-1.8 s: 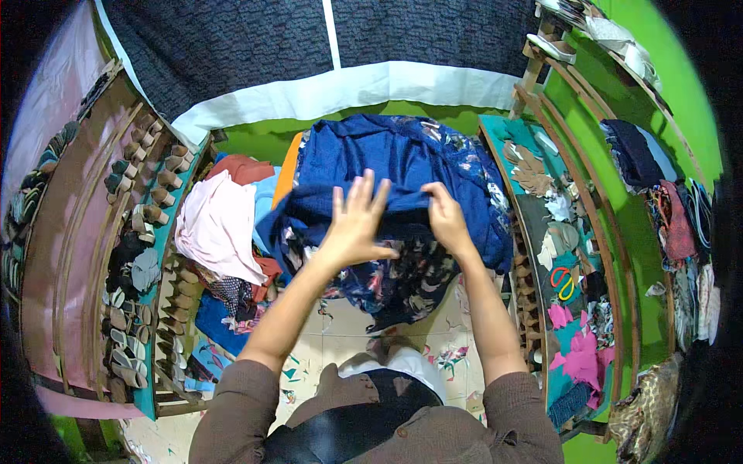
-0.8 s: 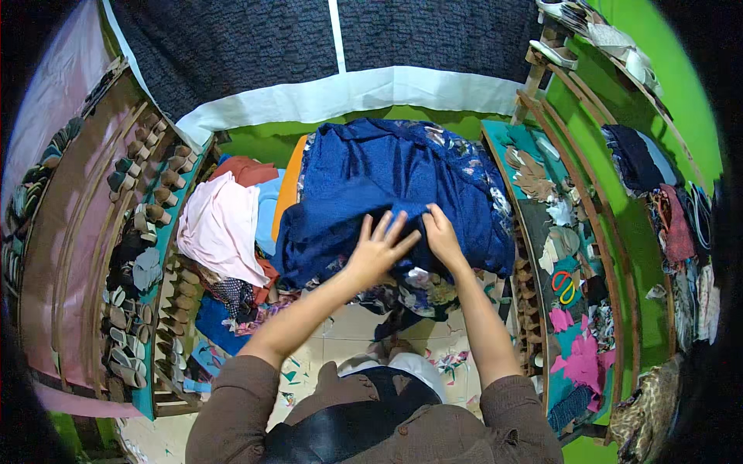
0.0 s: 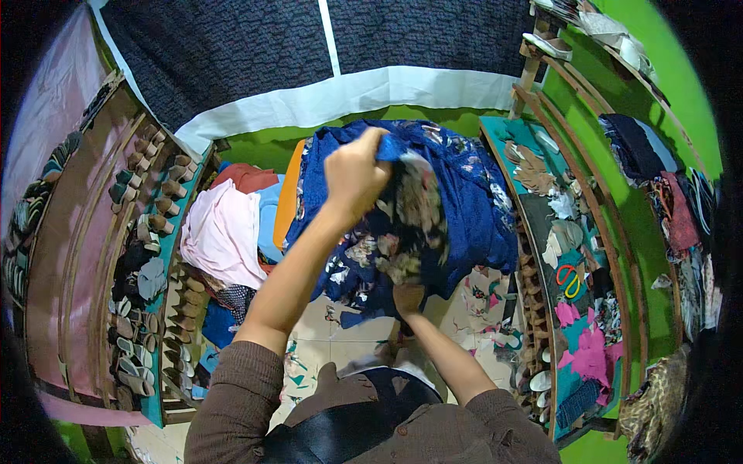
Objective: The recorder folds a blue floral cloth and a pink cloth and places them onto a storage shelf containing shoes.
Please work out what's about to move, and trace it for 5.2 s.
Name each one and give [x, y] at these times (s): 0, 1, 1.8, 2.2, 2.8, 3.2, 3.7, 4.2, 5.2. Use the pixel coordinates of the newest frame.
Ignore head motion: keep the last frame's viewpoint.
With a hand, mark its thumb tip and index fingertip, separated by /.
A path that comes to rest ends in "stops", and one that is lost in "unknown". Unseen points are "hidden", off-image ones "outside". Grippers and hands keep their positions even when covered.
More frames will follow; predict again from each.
blue floral cloth: [404, 215] [390, 202] [391, 180] [385, 181] [387, 211] [373, 218] [365, 232] [359, 235] [385, 241]
left hand: [378, 150]/[380, 134] [252, 139]/[249, 130] [265, 120]/[260, 124] [266, 122]/[255, 121] [353, 234]/[348, 214] [296, 267]/[288, 252] [278, 272]/[280, 262] [297, 300]/[296, 265] [356, 294]/[365, 274]
right hand: [398, 276]/[401, 267] [543, 192]/[545, 178] [489, 104]/[494, 97] [470, 114]/[473, 106] [404, 209]/[411, 192] [354, 271]/[359, 258] [313, 299]/[323, 283] [310, 305]/[311, 295] [440, 302]/[432, 284]

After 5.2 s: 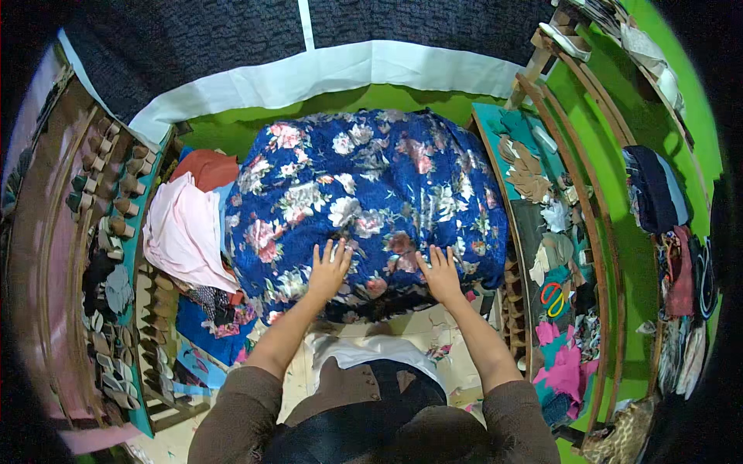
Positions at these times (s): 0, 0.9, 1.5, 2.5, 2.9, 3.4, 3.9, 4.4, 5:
blue floral cloth: [367, 211] [377, 219] [374, 208] [368, 203] [366, 195] [359, 141] [356, 116] [361, 178] [361, 192]
left hand: [341, 269]/[349, 247] [332, 270]/[335, 258] [336, 253]/[341, 238] [313, 290]/[311, 254] [289, 246]/[292, 226] [260, 56]/[266, 46] [257, 135]/[262, 123] [280, 238]/[281, 226] [348, 270]/[354, 240]
right hand: [430, 270]/[420, 252] [432, 274]/[427, 259] [424, 281]/[425, 249] [457, 281]/[455, 247] [464, 218]/[454, 204] [474, 58]/[462, 44] [471, 127]/[468, 118] [447, 233]/[442, 220] [421, 278]/[430, 242]

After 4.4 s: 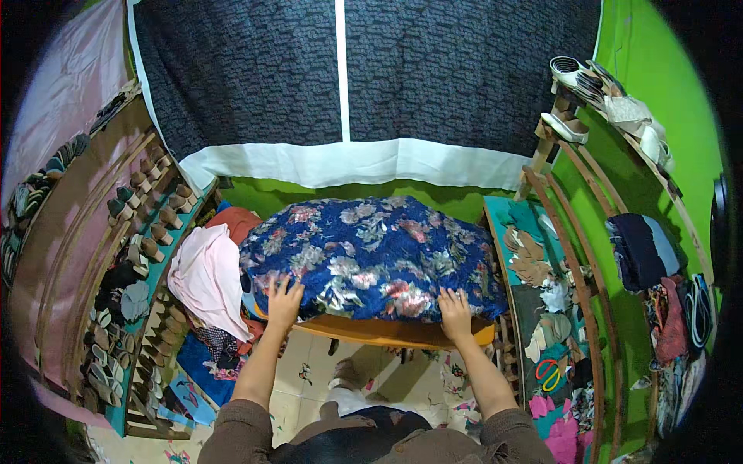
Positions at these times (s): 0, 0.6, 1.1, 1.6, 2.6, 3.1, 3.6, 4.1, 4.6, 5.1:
blue floral cloth: [374, 258] [373, 270] [377, 268] [385, 263] [385, 274] [379, 260] [367, 179] [351, 174] [351, 256] [358, 166]
left hand: [298, 298]/[301, 288] [352, 335]/[361, 310] [368, 312]/[376, 295] [380, 216]/[380, 195] [384, 231]/[377, 225] [379, 185]/[375, 180] [336, 84]/[336, 80] [271, 140]/[270, 135] [280, 276]/[277, 275] [273, 107]/[280, 106]
right hand: [445, 311]/[441, 300] [417, 350]/[429, 318] [400, 331]/[421, 353] [397, 326]/[411, 331] [386, 355]/[390, 355] [419, 330]/[428, 329] [501, 168]/[506, 163] [473, 151]/[477, 140] [443, 273]/[447, 270] [481, 110]/[482, 110]

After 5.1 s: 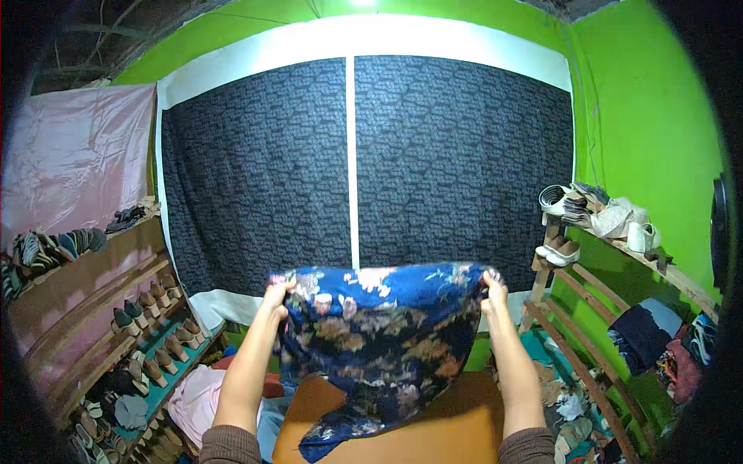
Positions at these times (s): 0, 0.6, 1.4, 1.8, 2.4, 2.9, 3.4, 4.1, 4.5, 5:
blue floral cloth: [374, 342] [379, 392] [393, 427] [392, 428] [398, 424] [399, 445] [398, 422] [388, 423] [384, 428] [389, 417]
left hand: [289, 280]/[295, 279] [305, 411]/[306, 405] [382, 453]/[374, 437] outside [328, 458]/[328, 456] outside [324, 400]/[330, 387] [394, 415]/[387, 399] [338, 403]/[326, 391] [346, 456]/[332, 447]
right hand: [482, 270]/[483, 270] [497, 402]/[499, 399] [417, 449]/[422, 434] outside/[467, 461] [492, 454]/[476, 438] [510, 450]/[493, 445] [474, 382]/[471, 373] [416, 401]/[421, 388] [471, 395]/[475, 389] [455, 405]/[458, 389]

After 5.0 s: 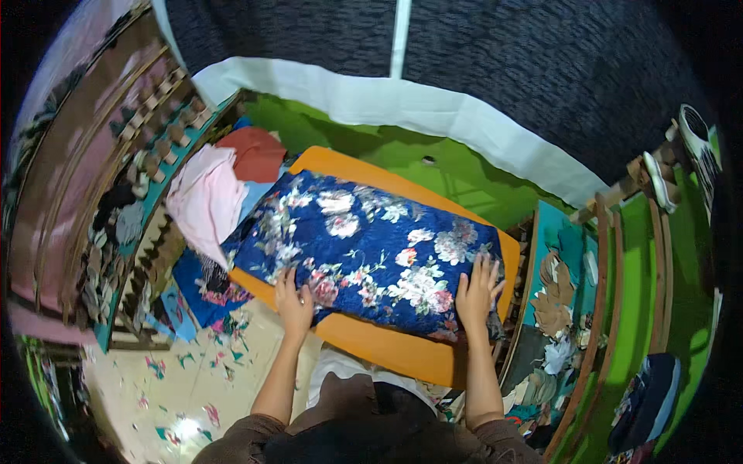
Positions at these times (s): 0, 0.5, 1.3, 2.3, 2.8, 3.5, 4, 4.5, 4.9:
blue floral cloth: [374, 253] [359, 263] [366, 255] [335, 253] [325, 244] [331, 254] [334, 255] [342, 261] [354, 259]
left hand: [305, 287]/[293, 269] [288, 296]/[296, 273] [293, 276]/[308, 261] [279, 285]/[269, 248] [278, 283]/[259, 259] [288, 263]/[256, 248] [279, 253]/[269, 249] [276, 244]/[249, 234] [285, 208]/[273, 214]
right hand: [460, 277]/[475, 257] [333, 353]/[324, 334] [353, 304]/[329, 279] [309, 298]/[318, 280] [322, 210]/[311, 198] [322, 214]/[294, 193] [319, 202]/[320, 197] [312, 198]/[310, 178] [306, 221]/[306, 197]

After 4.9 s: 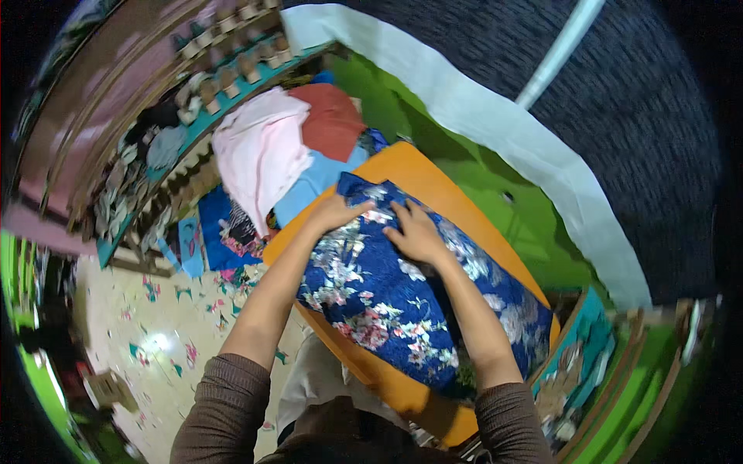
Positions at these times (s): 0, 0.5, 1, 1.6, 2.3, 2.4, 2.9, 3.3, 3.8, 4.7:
blue floral cloth: [416, 290] [440, 307] [458, 319] [465, 326] [462, 321] [453, 314] [442, 307] [438, 313] [431, 314] [487, 298]
left hand: [363, 205]/[343, 199] [378, 190]/[375, 188] [512, 328]/[524, 321] [516, 369]/[520, 346] [506, 349]/[524, 331] [486, 328]/[503, 307] [461, 241]/[469, 217] [484, 291]/[474, 274] [457, 289]/[458, 275] [414, 242]/[414, 245]
right hand: [382, 230]/[390, 200] [453, 315]/[466, 298] [488, 377]/[507, 388] [479, 373]/[493, 376] [474, 388]/[483, 382] [471, 386]/[480, 381] [437, 414]/[436, 403] [395, 357]/[404, 356] [413, 338]/[417, 331] [408, 352]/[415, 344]

